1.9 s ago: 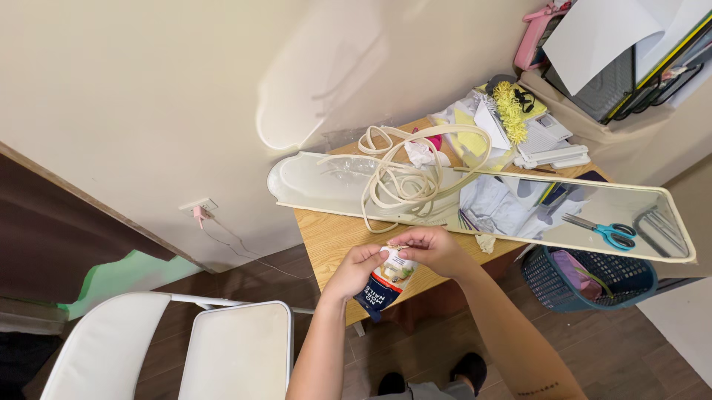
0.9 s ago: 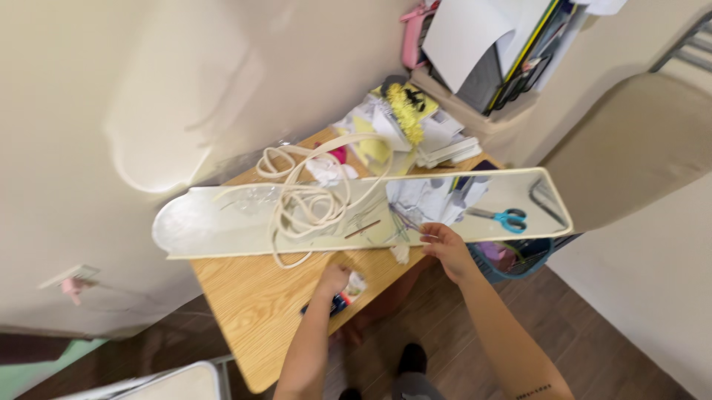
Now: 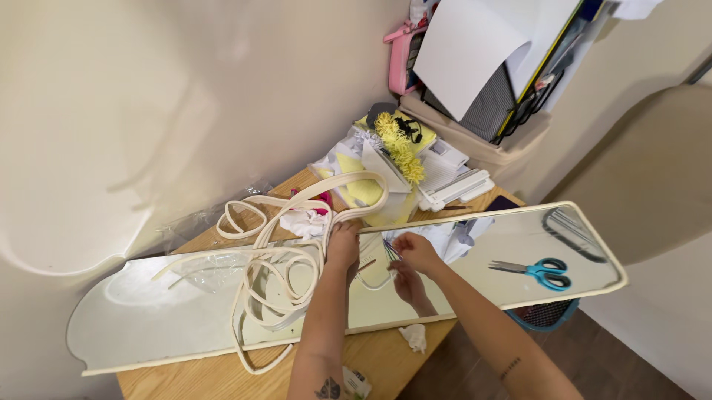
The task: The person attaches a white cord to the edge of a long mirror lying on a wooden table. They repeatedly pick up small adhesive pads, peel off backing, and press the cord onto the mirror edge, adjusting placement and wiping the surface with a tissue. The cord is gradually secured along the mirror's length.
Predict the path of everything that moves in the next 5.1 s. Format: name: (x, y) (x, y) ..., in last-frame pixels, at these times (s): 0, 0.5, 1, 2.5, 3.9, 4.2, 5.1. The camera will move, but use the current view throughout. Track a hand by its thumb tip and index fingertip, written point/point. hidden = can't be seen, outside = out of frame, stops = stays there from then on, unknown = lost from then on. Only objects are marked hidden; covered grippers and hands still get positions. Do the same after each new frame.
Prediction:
right hand: (401, 250)/(393, 243) (376, 244)/(362, 233) (369, 239)/(358, 235) (372, 241)/(359, 234) (371, 232)/(370, 227) (368, 233)/(367, 227) (428, 236)/(428, 220)

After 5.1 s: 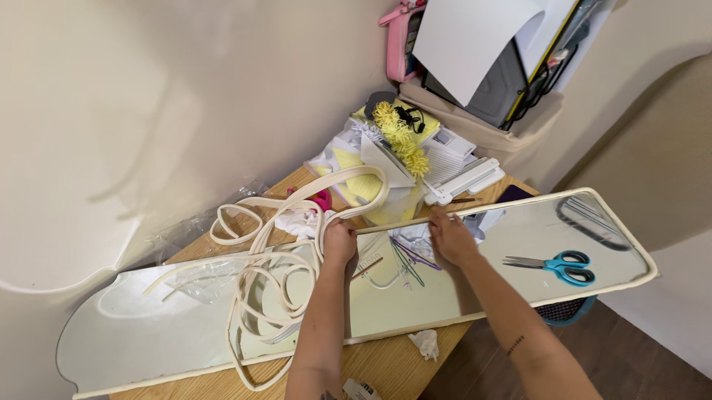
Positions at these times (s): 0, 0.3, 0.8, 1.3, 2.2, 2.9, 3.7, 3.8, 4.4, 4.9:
wide cream edging strip: (317, 187) (317, 187) (317, 187) (317, 187) (317, 187) (317, 187) (297, 230) (298, 222) (448, 141) outside
thin cream edging cord: (270, 298) (270, 298) (270, 298) (270, 298) (270, 298) (263, 314) (220, 301) (208, 302) (222, 344) (205, 351)
left hand: (353, 231)/(355, 229) (359, 237)/(357, 221) (361, 263)/(358, 245) (375, 288)/(377, 278) outside (302, 347)/(298, 310) (242, 309)/(240, 292) (205, 308)/(213, 299) (197, 399)/(139, 385) outside/(386, 379)
right hand: (434, 227)/(433, 209) (393, 237)/(397, 211) (474, 213)/(494, 192) (502, 281)/(515, 250) outside/(444, 359) (425, 389)/(430, 343) (242, 288)/(289, 231) (237, 273)/(279, 212) (463, 74)/outside unknown

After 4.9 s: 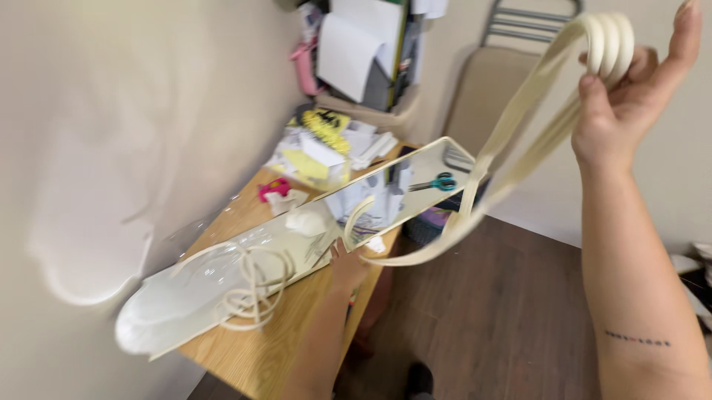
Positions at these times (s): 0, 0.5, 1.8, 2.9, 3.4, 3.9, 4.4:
wide cream edging strip: (534, 133) (524, 261) (437, 299) stops
thin cream edging cord: (251, 287) (251, 287) (276, 265) (221, 275) (290, 282) (280, 299) (284, 305)
clear plastic bag: (211, 253) (211, 253) (211, 253) (250, 225) (291, 155) (371, 124) (241, 322)
left hand: (369, 264)/(366, 249) (385, 280)/(380, 264) (295, 303)/(282, 278) (225, 306)/(221, 299) (318, 314)/(312, 308) (307, 311)/(294, 311) (232, 395)/(232, 361)
right hand: (602, 82)/(700, 28) (576, 202)/(587, 163) (346, 248)/(335, 231) (268, 207)/(269, 186) (311, 158)/(305, 130) (434, 147)/(438, 120) (342, 306)/(323, 287)

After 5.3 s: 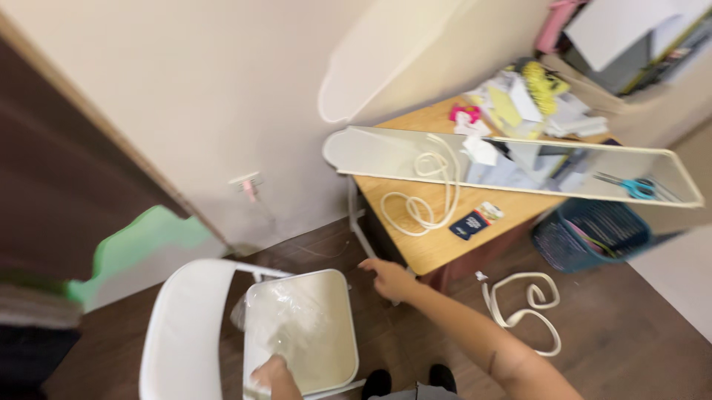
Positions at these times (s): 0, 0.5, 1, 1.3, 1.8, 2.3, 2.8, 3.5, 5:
dark blue adhesive pouch: (475, 221) (475, 221) (481, 236) (480, 241) (482, 186) (447, 174) (457, 177) (466, 178) (473, 215)
clear plastic bag: (278, 322) (318, 288) stops
left hand: (277, 350)/(254, 361) (399, 247)/(395, 233) (480, 246)/(468, 230) (481, 245)/(471, 236) (478, 188)/(474, 183) (447, 167)/(448, 168) (462, 171)/(464, 173) (475, 173)/(476, 174) (480, 205)/(483, 210)
right hand: (380, 276)/(363, 264) (501, 260)/(497, 247) (538, 247)/(534, 232) (536, 234)/(535, 217) (484, 194)/(491, 174) (448, 186)/(457, 164) (468, 165)/(475, 147) (475, 171)/(469, 156) (494, 208)/(496, 198)

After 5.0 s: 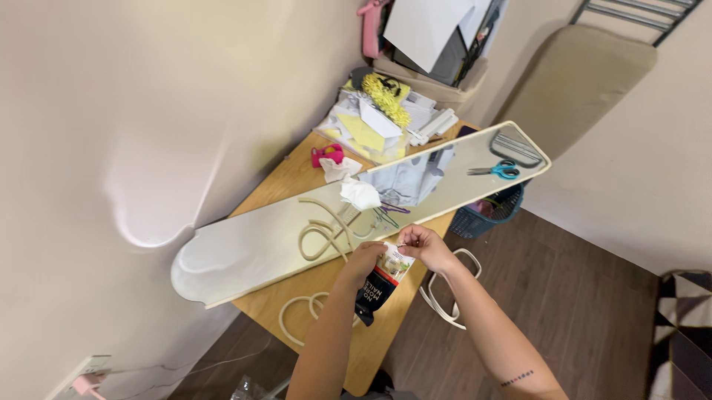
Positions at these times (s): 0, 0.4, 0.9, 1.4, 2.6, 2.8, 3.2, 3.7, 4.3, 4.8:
dark blue adhesive pouch: (382, 281) (393, 285) (394, 269) stops
thin cream edging cord: (324, 261) (324, 261) (324, 261) (339, 256) (324, 248) (324, 249) (330, 251) stops
white wiping tissue: (359, 193) (359, 193) (364, 198) (346, 212) (303, 220) stops
left hand: (384, 247)/(389, 249) (395, 256)/(394, 249) (368, 218)/(371, 197) (340, 219)/(347, 213) (293, 219)/(300, 213) stops
right hand: (399, 251)/(397, 238) (428, 244)/(432, 221) (388, 210)/(388, 193) (383, 187)/(374, 176) (379, 186)/(374, 175) (378, 187)/(373, 176) (361, 194)/(354, 183) (390, 188)/(382, 173) (375, 184)/(363, 178) (365, 190)/(351, 184)

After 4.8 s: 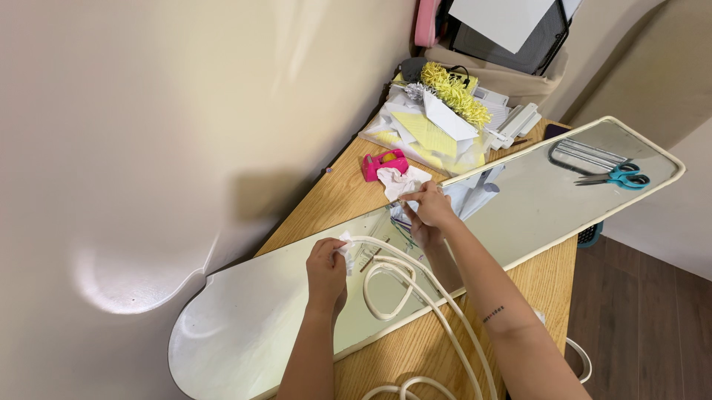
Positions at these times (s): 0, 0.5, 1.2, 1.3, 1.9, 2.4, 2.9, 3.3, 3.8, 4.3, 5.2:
thin cream edging cord: (414, 300) (414, 302) (412, 300) (410, 298) (388, 296) (404, 308) (411, 305) (415, 305) (418, 345) (418, 345) outside
crumpled white tissue: (403, 181) (403, 181) (413, 178) (411, 176) (330, 203) stops
white wiping tissue: (348, 250) (345, 252) (347, 251) (346, 251) (341, 251) (344, 247) (343, 247) (345, 252) (342, 257) (320, 263) (280, 294)
left hand: (336, 254)/(344, 244) (335, 254)/(342, 245) (336, 255)/(342, 245) (335, 255)/(341, 246) (336, 256)/(341, 248) (337, 255)/(343, 246) (335, 254)/(341, 246) (333, 254)/(340, 247) (335, 252)/(333, 250) (315, 260)/(315, 253) (372, 268)/(385, 273)
right hand: (423, 209)/(403, 201) (431, 204)/(414, 195) (427, 189)/(415, 164) (411, 188)/(406, 163) (372, 185)/(357, 168) (422, 215)/(404, 203) (426, 204)/(416, 191) (432, 197)/(423, 189) (462, 196)/(450, 173) (426, 283)/(426, 267) (449, 286)/(468, 247)

